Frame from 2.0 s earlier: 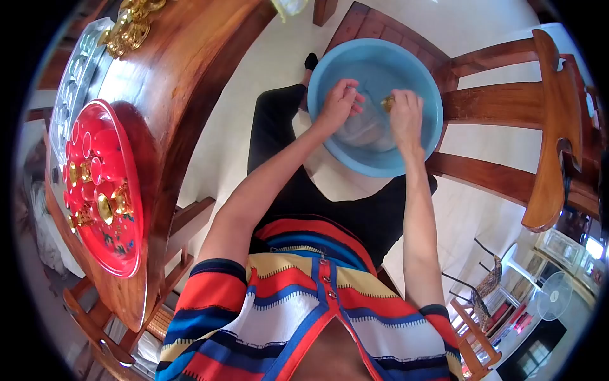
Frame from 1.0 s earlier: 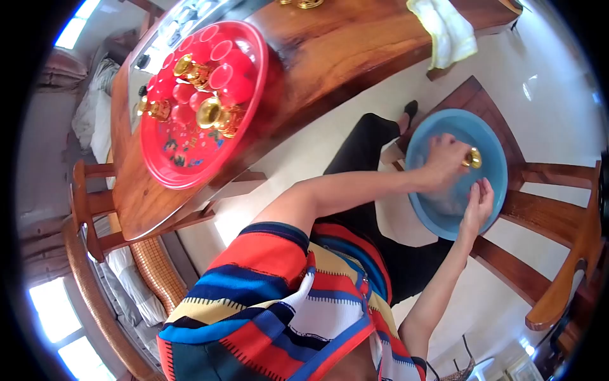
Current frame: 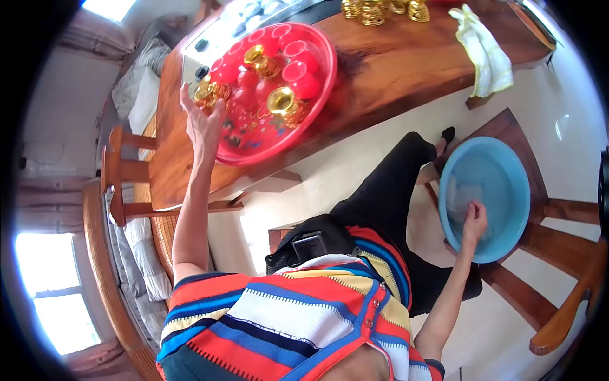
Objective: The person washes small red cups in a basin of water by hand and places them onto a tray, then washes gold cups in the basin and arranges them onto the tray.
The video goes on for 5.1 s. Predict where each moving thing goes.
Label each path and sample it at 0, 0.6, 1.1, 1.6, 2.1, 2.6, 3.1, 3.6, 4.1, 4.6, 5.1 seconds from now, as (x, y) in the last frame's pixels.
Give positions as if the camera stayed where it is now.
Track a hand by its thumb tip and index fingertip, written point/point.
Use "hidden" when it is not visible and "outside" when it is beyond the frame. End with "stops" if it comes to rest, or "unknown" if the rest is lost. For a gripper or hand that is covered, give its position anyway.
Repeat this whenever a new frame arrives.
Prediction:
small gold cup: (209, 94) (226, 111) stops
small gold cup: hidden (369, 3) (366, 2) (463, 57) (497, 193) hidden hidden hidden hidden hidden hidden
small gold cup: hidden (390, 14) (374, 17) (469, 77) (499, 205) (487, 192) (494, 197) (495, 191) (491, 193) (494, 197) (496, 201)
left hand: (221, 99)/(185, 86) (280, 29)/outside (385, 18)/outside (476, 74)/(462, 46) (512, 205)/(498, 198) (489, 179)/(496, 162) (481, 179)/(485, 172) (477, 175)/(482, 166) (479, 181)/(481, 176) (477, 178)/(477, 176) (484, 177)/(485, 175)
right hand: (471, 205)/(471, 201) (471, 206)/(472, 203) (472, 207)/(472, 205) (481, 201)/(483, 196) (498, 210)/(511, 206) (489, 202)/(494, 196) (497, 207)/(500, 203) (499, 197)/(503, 190) (496, 195)/(497, 190) (493, 198)/(492, 195) (499, 200)/(502, 200)

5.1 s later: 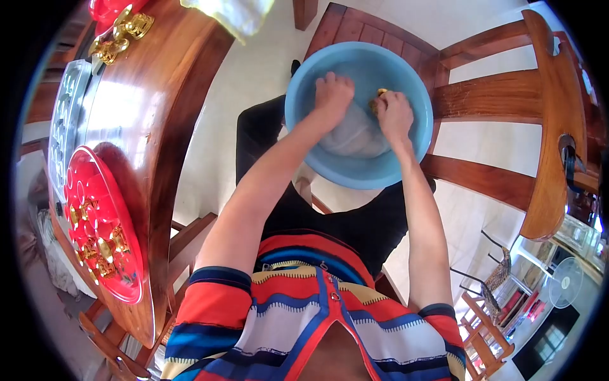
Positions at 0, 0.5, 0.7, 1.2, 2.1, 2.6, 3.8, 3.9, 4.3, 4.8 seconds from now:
small gold cup: hidden hidden hidden (336, 87) (337, 105) (335, 94) (355, 87) (372, 87) (379, 96) (380, 99)
small gold cup: (379, 101) (361, 97) (366, 98) (381, 101) (381, 118) (372, 118) (381, 137) stops
left hand: (344, 92)/(344, 89) (342, 102)/(344, 100) (336, 101)/(340, 96) (336, 92)/(333, 76) (335, 106)/(325, 88) (328, 89)/(327, 77) (361, 91)/(354, 68) (371, 92)/(363, 66) (380, 96)/(375, 74) (377, 110)/(378, 85)
right hand: (380, 100)/(383, 97) (363, 100)/(362, 100) (368, 100)/(367, 100) (386, 104)/(387, 100) (389, 115)/(395, 117) (379, 114)/(389, 99) (389, 139)/(399, 128) stops

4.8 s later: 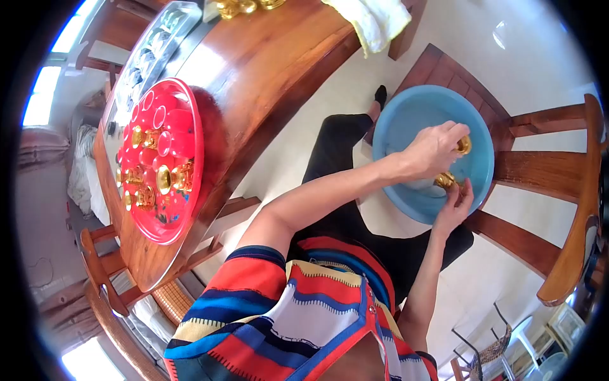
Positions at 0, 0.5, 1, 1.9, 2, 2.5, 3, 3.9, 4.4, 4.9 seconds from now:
small gold cup: (462, 146) (441, 141) (434, 150) (434, 152) (432, 150) (440, 168) (431, 154) (436, 148) (448, 168) (306, 226)
small gold cup: (447, 182) (450, 178) (451, 172) (447, 170) (448, 169) (450, 169) (452, 170) (449, 175) (466, 177) (445, 159)
left hand: (456, 155)/(463, 134) (442, 144)/(442, 122) (433, 149)/(434, 126) (428, 149)/(435, 132) (422, 150)/(430, 133) (421, 155)/(441, 147) (430, 149)/(427, 125) (437, 155)/(438, 133) (458, 176)/(460, 144) (352, 231)/(336, 164)
right hand: (454, 185)/(464, 180) (457, 182)/(467, 175) (454, 175)/(466, 168) (453, 172)/(463, 161) (452, 171)/(464, 163) (450, 170)/(461, 159) (456, 167)/(468, 158) (453, 176)/(461, 163) (455, 168)/(466, 156) (460, 161)/(471, 147)

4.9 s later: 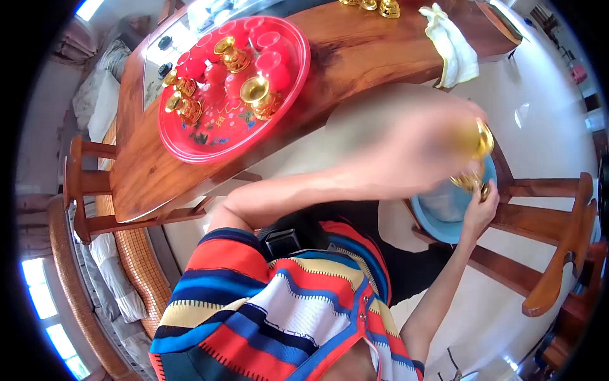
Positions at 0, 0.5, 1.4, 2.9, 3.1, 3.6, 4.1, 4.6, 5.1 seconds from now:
small gold cup: (473, 141) (204, 108) (205, 122) (196, 126) stops
small gold cup: (469, 182) (298, 23) (203, 71) (216, 63) stops
small gold cup: hidden hidden hidden hidden hidden outside (430, 39) (469, 166) (449, 154)
small gold cup: (389, 9) (389, 9) (389, 9) hidden hidden (394, 20) (438, 62) (467, 182) (469, 181)
left hand: (465, 170)/(479, 123) (202, 110)/(180, 83) (202, 121)/(187, 100) (408, 4)/outside (404, 7)/outside (404, 11)/outside (443, 66)/(428, 41) (461, 189)/(470, 177) (442, 164)/(451, 162)
right hand: (477, 189)/(488, 181) (305, 19)/outside (195, 59)/(183, 52) (535, 273)/(521, 302) (566, 263)/(547, 282) (552, 269)/(543, 273) (461, 109)/(476, 87) (468, 179)/(475, 175) (462, 191)/(464, 183)

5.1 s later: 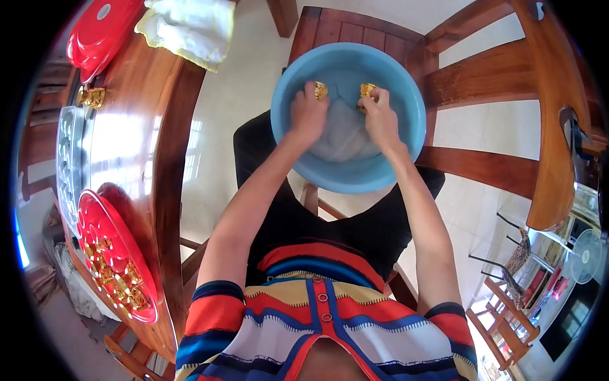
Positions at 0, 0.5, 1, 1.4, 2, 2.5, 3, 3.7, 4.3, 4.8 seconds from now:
small gold cup: (320, 90) (324, 84) (331, 107) (336, 108) (330, 103) (324, 104) (327, 107) (315, 107) stops
small gold cup: (366, 94) (363, 91) (360, 97) (357, 103) (360, 99) (376, 102) (372, 106) (360, 111) stops
left hand: (322, 107)/(329, 95) (329, 102)/(333, 82) (323, 101)/(323, 108) (339, 105)/(336, 91) (335, 117)/(326, 100) (327, 113)/(327, 96) (324, 113)/(323, 101) (303, 117)/(303, 105) stops
right hand: (367, 112)/(362, 102) (366, 113)/(364, 102) (371, 95)/(372, 88) (363, 108)/(365, 91) (368, 109)/(373, 89) (379, 109)/(387, 94) (376, 105)/(378, 90) (369, 108)/(370, 95) (366, 111)/(370, 97) (359, 112)/(364, 100)

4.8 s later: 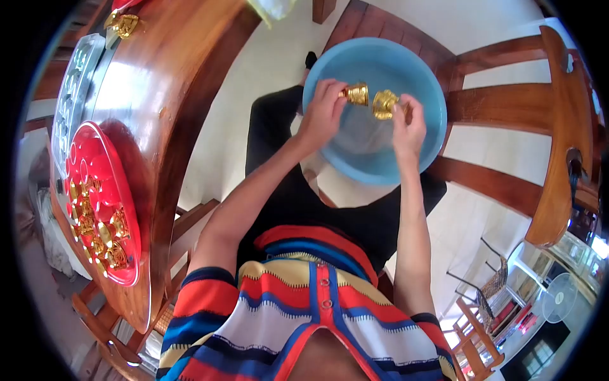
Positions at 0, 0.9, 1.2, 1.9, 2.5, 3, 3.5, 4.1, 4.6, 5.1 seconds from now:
small gold cup: (355, 93) (377, 88) (368, 101) (360, 109) (355, 109) (354, 107) (365, 98) (370, 109) (360, 100) hidden
small gold cup: (388, 106) (423, 111) (403, 120) (395, 115) (392, 95) (395, 109) (417, 126) (398, 124) (391, 122) (406, 115)
left hand: (344, 98)/(346, 84) (372, 85)/(370, 81) (381, 93)/(382, 90) (352, 111)/(354, 102) (344, 120)/(347, 112) (345, 115)/(348, 104) (372, 95)/(373, 84) (363, 107)/(362, 98) (362, 97)/(361, 86) (356, 100)/(356, 90)
right hand: (391, 107)/(398, 97) (438, 117)/(440, 107) (418, 120)/(422, 108) (401, 117)/(407, 104) (394, 103)/(401, 89) (397, 114)/(405, 101) (428, 134)/(433, 124) (406, 121)/(411, 112) (403, 115)/(408, 108) (413, 117)/(416, 105)

